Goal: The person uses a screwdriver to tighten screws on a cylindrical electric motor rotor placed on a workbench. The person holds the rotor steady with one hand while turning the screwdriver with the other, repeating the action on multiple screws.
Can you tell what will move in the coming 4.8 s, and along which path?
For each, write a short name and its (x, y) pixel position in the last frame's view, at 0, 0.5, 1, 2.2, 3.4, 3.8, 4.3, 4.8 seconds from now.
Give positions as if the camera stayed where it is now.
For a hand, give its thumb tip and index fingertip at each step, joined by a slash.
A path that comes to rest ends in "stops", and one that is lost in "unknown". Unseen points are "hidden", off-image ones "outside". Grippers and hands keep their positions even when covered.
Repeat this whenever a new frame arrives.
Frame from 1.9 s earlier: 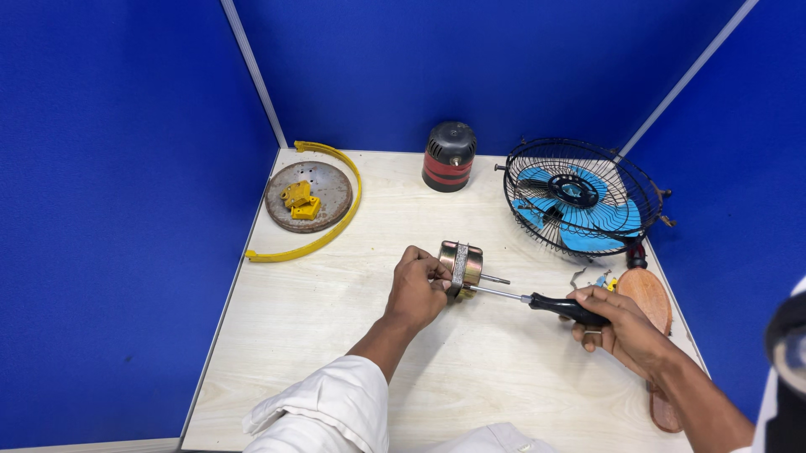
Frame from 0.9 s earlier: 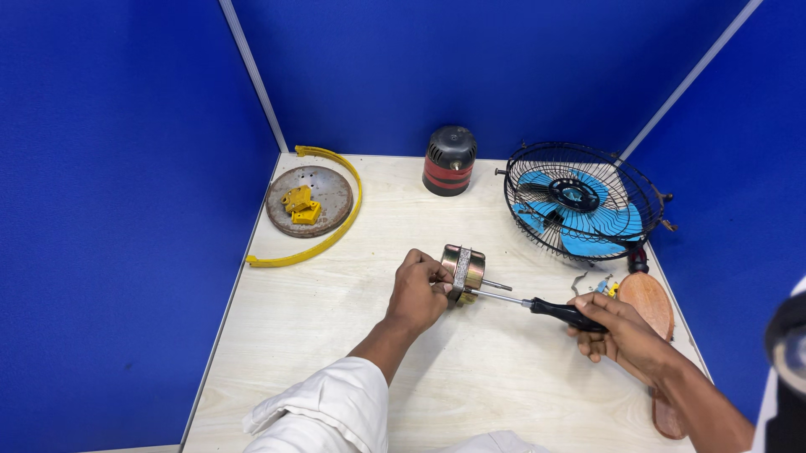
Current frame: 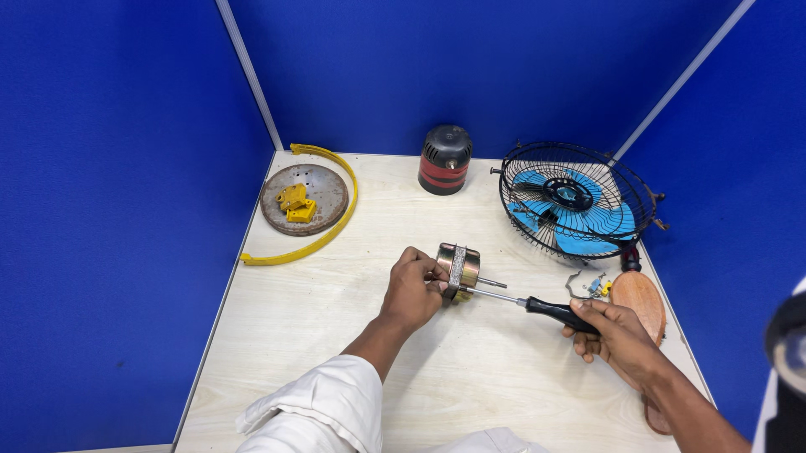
metal fan motor with shaft: (457, 269) (457, 270) (458, 273) (463, 298) (457, 253) stops
black-handled screwdriver: (530, 305) (574, 283) (545, 292) (553, 294) stops
long silver screw: hidden (581, 321) (581, 321) (581, 321) (581, 321) (581, 321) (591, 318) (601, 314)
left hand: (442, 286)/(444, 281) (443, 279)/(437, 257) (453, 271)/(438, 241) (462, 331)/(447, 274) (453, 286)/(449, 227) (493, 269)/(498, 247) (519, 306)/(531, 295) (508, 303)/(517, 293)
right hand: (578, 304)/(567, 320) (609, 306)/(602, 305) (561, 325)/(575, 323) (488, 320)/(493, 299) (560, 302)/(560, 288) (597, 335)/(599, 326) (591, 337)/(597, 327) (601, 326)/(604, 324)

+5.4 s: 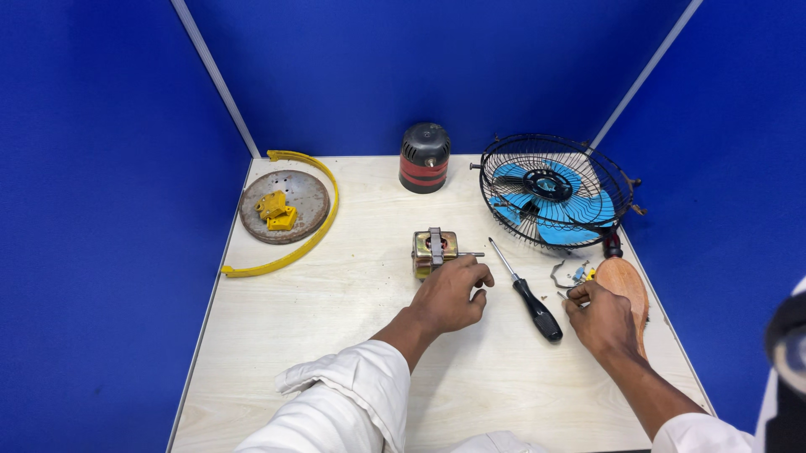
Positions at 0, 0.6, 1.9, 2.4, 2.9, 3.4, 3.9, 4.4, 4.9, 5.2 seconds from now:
long silver screw: (563, 297) (547, 280) (483, 283) (472, 281) (461, 263) (448, 262) (450, 263) (446, 262) stops
left hand: (479, 295)/(487, 286) (480, 287)/(480, 282) (476, 290)/(474, 288) (443, 288)/(435, 288) (421, 270)/(417, 273) stops
right hand: (565, 304)/(573, 299) (548, 289)/(551, 284) (487, 289)/(488, 280) (475, 287)/(471, 284) (465, 267)/(462, 264) (458, 267)/(456, 260) (456, 267)/(460, 264) (448, 269)/(453, 265) stops

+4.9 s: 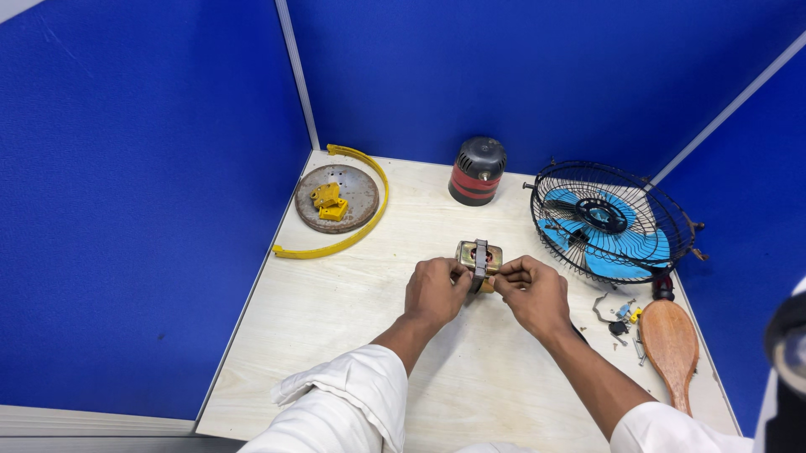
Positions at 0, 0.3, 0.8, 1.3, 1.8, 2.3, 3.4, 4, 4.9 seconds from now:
black-handled screwdriver: (581, 336) (581, 336) (581, 336) (581, 336) (567, 311) (569, 311) (548, 323) (555, 314) (556, 310)
right hand: (495, 280)/(500, 275) (493, 280)/(495, 274) (493, 282)/(495, 275) (538, 291)/(541, 285) (559, 348)/(577, 319) (573, 337)/(574, 322) (557, 352)/(555, 331) (578, 332)/(572, 321) (584, 329)/(579, 321)

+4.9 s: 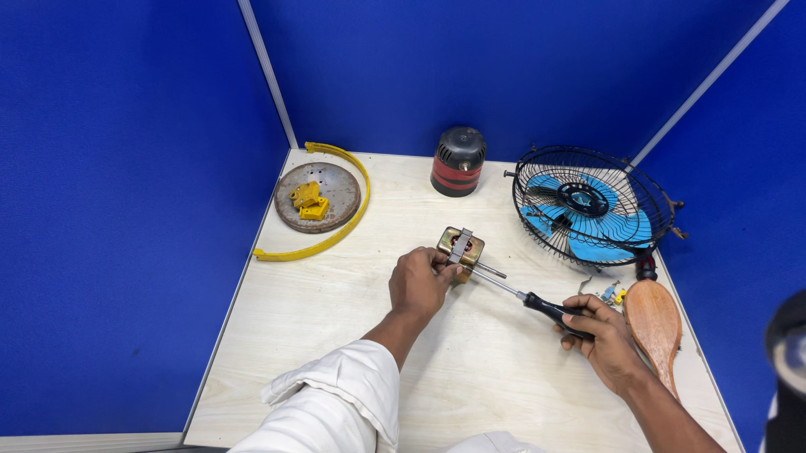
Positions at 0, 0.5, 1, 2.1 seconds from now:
right hand: (570, 313)/(565, 306) (570, 308)/(560, 306) (576, 291)/(569, 306) (577, 299)/(567, 312)

